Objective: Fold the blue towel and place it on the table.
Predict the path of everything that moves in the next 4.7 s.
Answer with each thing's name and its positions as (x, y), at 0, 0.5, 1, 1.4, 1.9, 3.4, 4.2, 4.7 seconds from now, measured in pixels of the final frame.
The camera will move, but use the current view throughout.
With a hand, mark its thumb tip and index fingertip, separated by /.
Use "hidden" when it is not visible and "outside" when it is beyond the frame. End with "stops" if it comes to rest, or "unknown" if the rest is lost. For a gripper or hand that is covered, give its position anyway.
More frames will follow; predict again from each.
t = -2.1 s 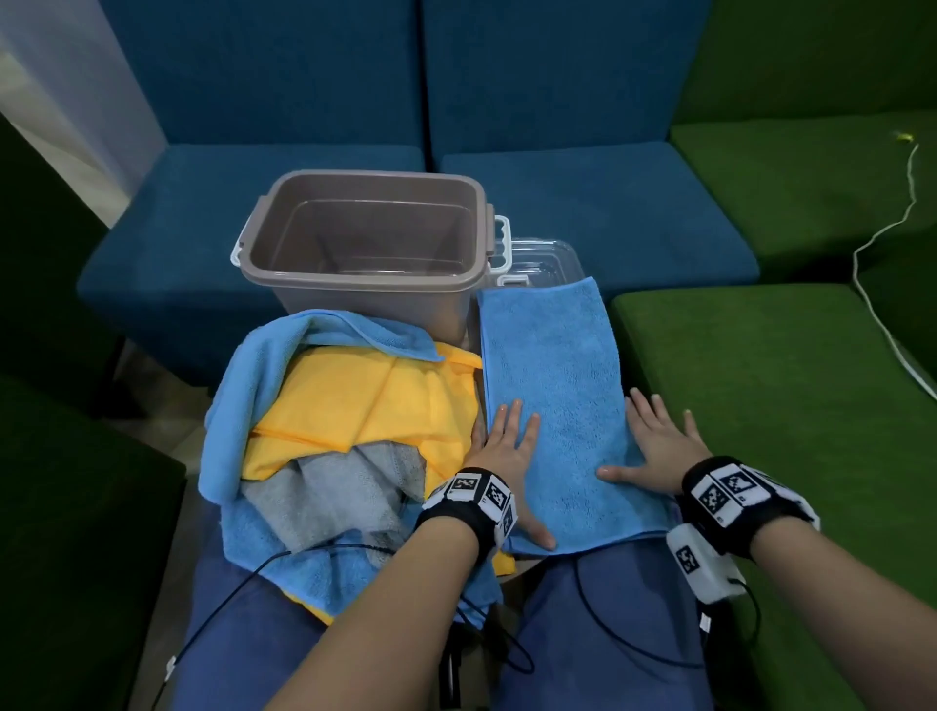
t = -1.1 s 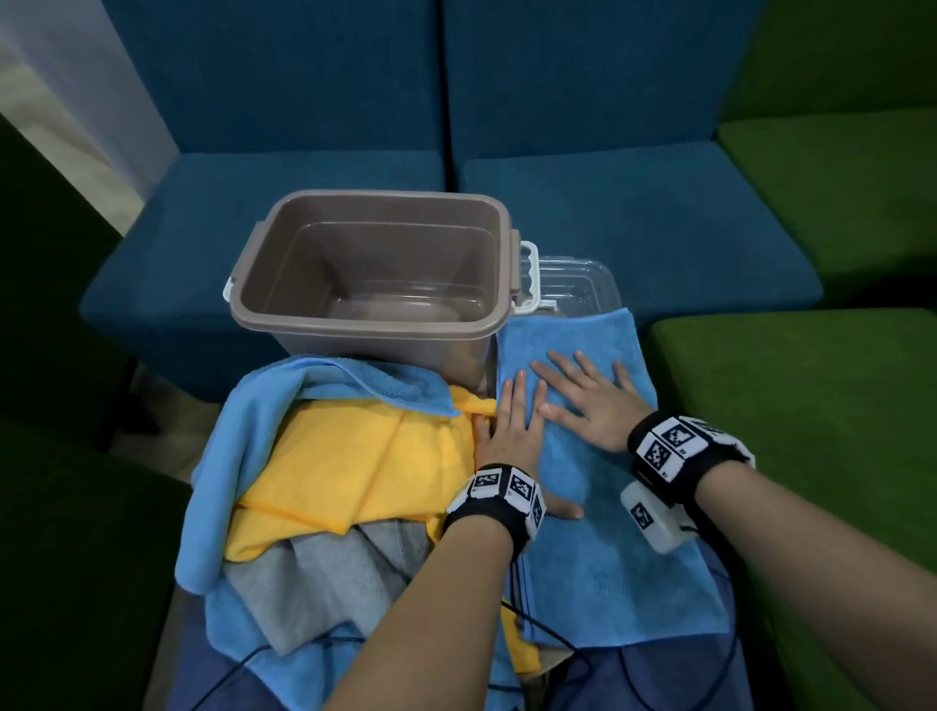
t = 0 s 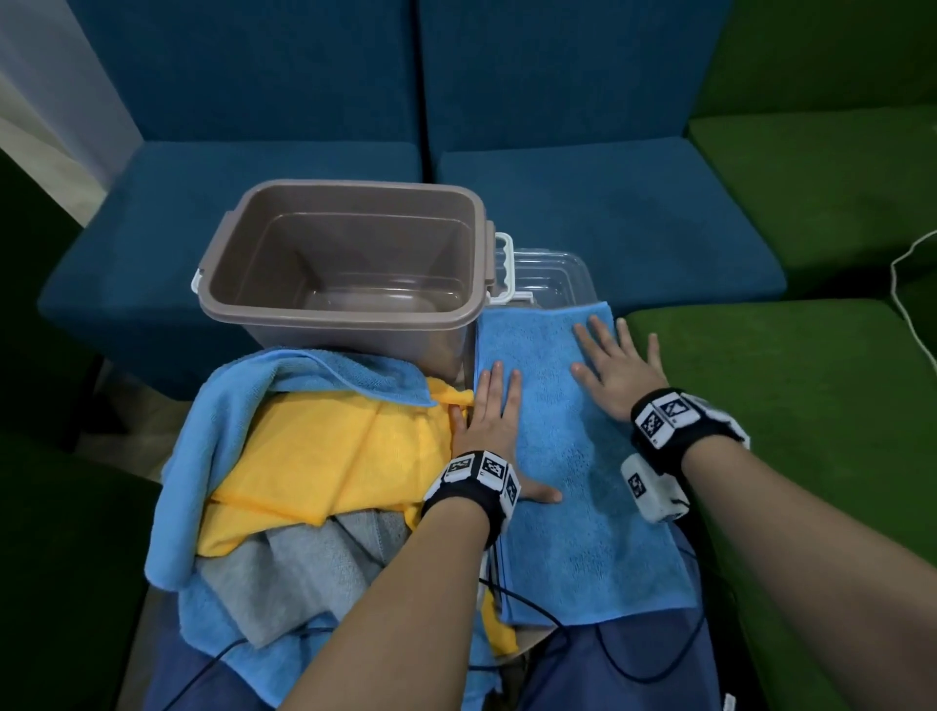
blue towel: (227, 402) (227, 402) (227, 402) (227, 402) (227, 402) (328, 396) (356, 335) (383, 242)
left hand: (560, 502)/(513, 371) (567, 521)/(533, 397) (565, 589)/(540, 435) (567, 576)/(561, 477) (558, 652)/(564, 480) (304, 419)/(282, 414) (165, 292)/(154, 292) outside
right hand: (571, 364)/(577, 324) (552, 399)/(557, 351) (542, 499)/(548, 422) (553, 551)/(558, 451) (609, 634)/(590, 474) (408, 393)/(407, 390) (597, 262)/(592, 260) outside/(865, 16)

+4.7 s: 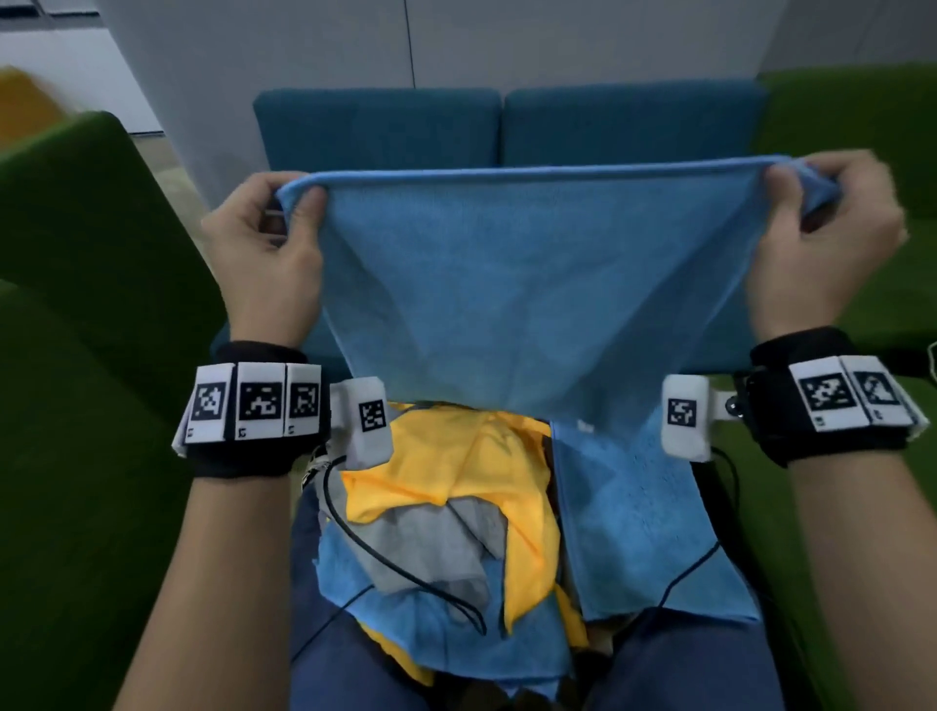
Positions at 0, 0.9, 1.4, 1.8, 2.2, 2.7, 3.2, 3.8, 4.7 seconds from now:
blue towel: (534, 286) (510, 421) (510, 430) (531, 444) (520, 385) (543, 354) (558, 354) (573, 411) (579, 388)
left hand: (316, 184)/(318, 180) (496, 417)/(502, 414) (532, 439)/(529, 420) (510, 424)/(527, 423) (463, 323)/(491, 319) (432, 260)/(441, 249) (421, 243)/(439, 231) (432, 307)/(476, 290) (457, 270)/(452, 237)
right hand: (787, 167)/(790, 182) (547, 444)/(521, 421) (528, 429)/(535, 430) (543, 440)/(535, 429) (610, 339)/(598, 335) (659, 244)/(672, 248) (692, 218)/(691, 222) (706, 303)/(661, 299) (684, 273)/(699, 236)

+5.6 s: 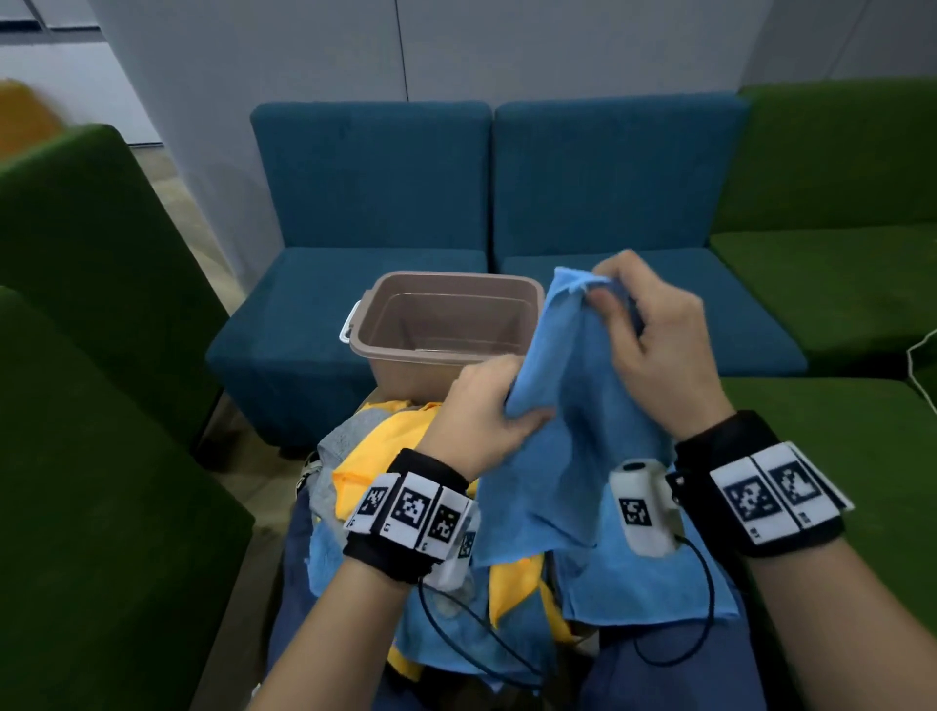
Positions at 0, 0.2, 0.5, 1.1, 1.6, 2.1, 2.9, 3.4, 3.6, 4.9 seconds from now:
blue towel: (568, 425) (606, 332) (551, 360) (497, 474) (498, 475) (499, 471) (498, 483) (499, 475) (496, 478) (490, 477)
left hand: (556, 412)/(538, 382) (494, 439)/(490, 439) (370, 353)/(372, 353) (395, 452)/(372, 459) (378, 508)/(387, 489) (346, 523)/(359, 479) (363, 410)/(359, 432) (362, 408)/(364, 413) (366, 404)/(358, 422) (375, 438)/(354, 412)
right hand: (597, 284)/(599, 301) (708, 182)/(694, 204) (735, 239)/(730, 257) (611, 470)/(634, 457) (609, 501)/(616, 502) (640, 483)/(654, 494) (613, 471)/(627, 472) (630, 446)/(630, 467) (621, 451)/(624, 454) (593, 455)/(601, 466)

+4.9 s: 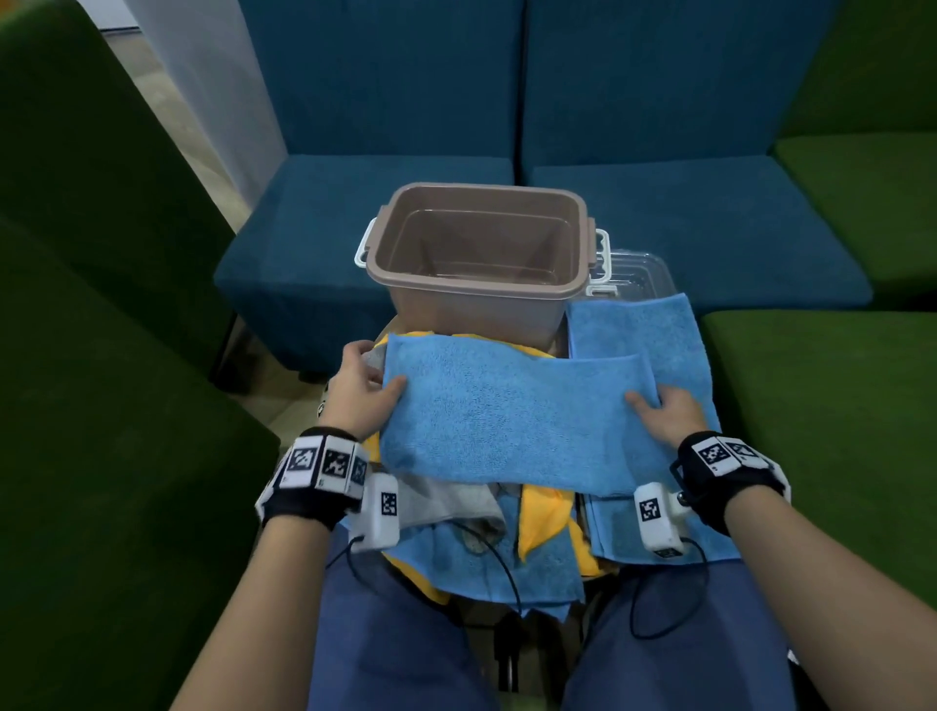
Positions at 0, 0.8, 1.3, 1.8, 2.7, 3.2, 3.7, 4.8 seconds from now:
blue towel: (520, 415) (576, 389) (576, 390) (573, 402) (626, 349) (647, 231) (702, 259) (681, 339)
left hand: (399, 373)/(375, 345) (455, 417)/(402, 421) (454, 474)/(445, 454) (398, 446)/(416, 433) (602, 198)/(640, 183) (546, 111)/(554, 100) (568, 99)/(554, 91) (616, 279)/(621, 202)
right hand: (629, 393)/(637, 404) (736, 308)/(731, 327) (733, 313)/(728, 335) (743, 335)/(741, 356) (663, 229)/(702, 239) (848, 90)/(835, 82) (932, 85)/outside (790, 283)/(769, 229)

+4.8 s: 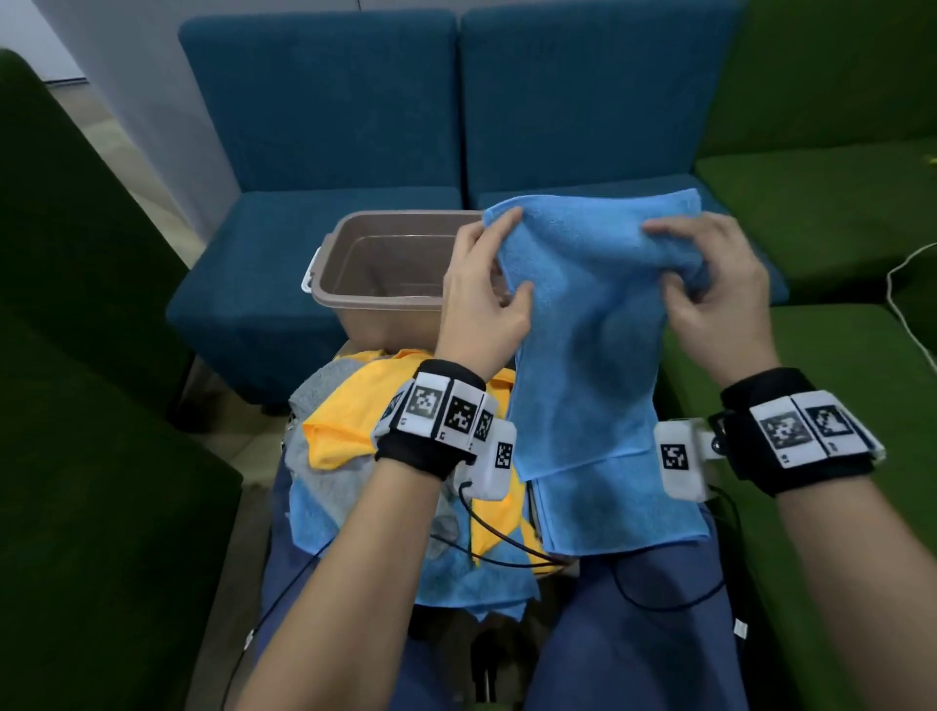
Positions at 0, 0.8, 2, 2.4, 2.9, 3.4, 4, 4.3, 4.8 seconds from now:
blue towel: (590, 334) (582, 416) (577, 411) (580, 409) (590, 421) (595, 421) (588, 422) stops
left hand: (526, 284)/(523, 216) (534, 386)/(527, 330) (544, 378)/(512, 327) (531, 426)/(515, 368) (551, 473)/(530, 467) (548, 498)/(537, 497) (542, 507)/(541, 501) (587, 525)/(552, 429) (584, 560)/(552, 433)
right hand: (677, 278)/(652, 233) (625, 381)/(622, 322) (601, 373)/(628, 343) (620, 449)/(627, 389) (656, 471)/(674, 444) (659, 485)/(676, 455) (657, 499)/(665, 484) (597, 515)/(609, 442) (581, 491)/(593, 419)

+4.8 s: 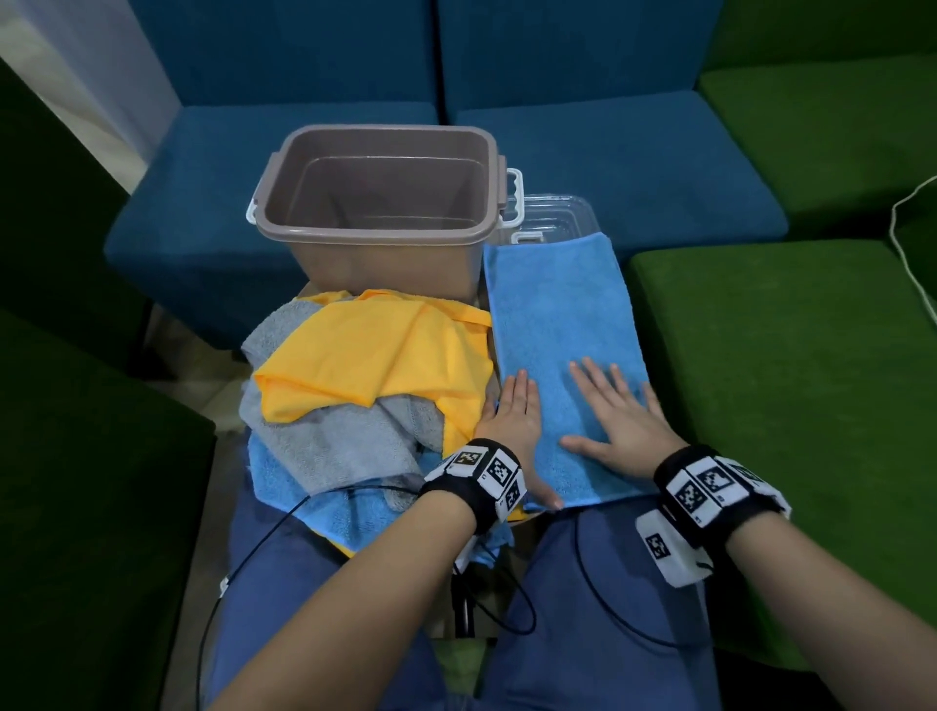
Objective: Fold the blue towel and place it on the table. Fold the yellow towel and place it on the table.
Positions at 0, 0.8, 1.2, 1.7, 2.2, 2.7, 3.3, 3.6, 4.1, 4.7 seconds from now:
yellow towel: (384, 352) (384, 352) (384, 352) (384, 352) (384, 352) (384, 352) (402, 367) (426, 349) (412, 257) (443, 155)
left hand: (560, 507)/(531, 379) (551, 449)/(534, 331) (550, 447)/(533, 329) (549, 447)/(534, 330) (515, 356)/(511, 342) (336, 375)/(297, 344) (351, 296)/(356, 287) (382, 291)/(378, 293) (313, 73)/(349, 67) (150, 2)/outside
right hand: (559, 439)/(574, 364) (565, 350)/(574, 291) (583, 285)/(593, 252) (560, 275)/(575, 244) (526, 338)/(518, 304) (348, 328)/(351, 318) (372, 320)/(381, 318) (443, 239)/(442, 237) (474, 194)/(463, 178) outside

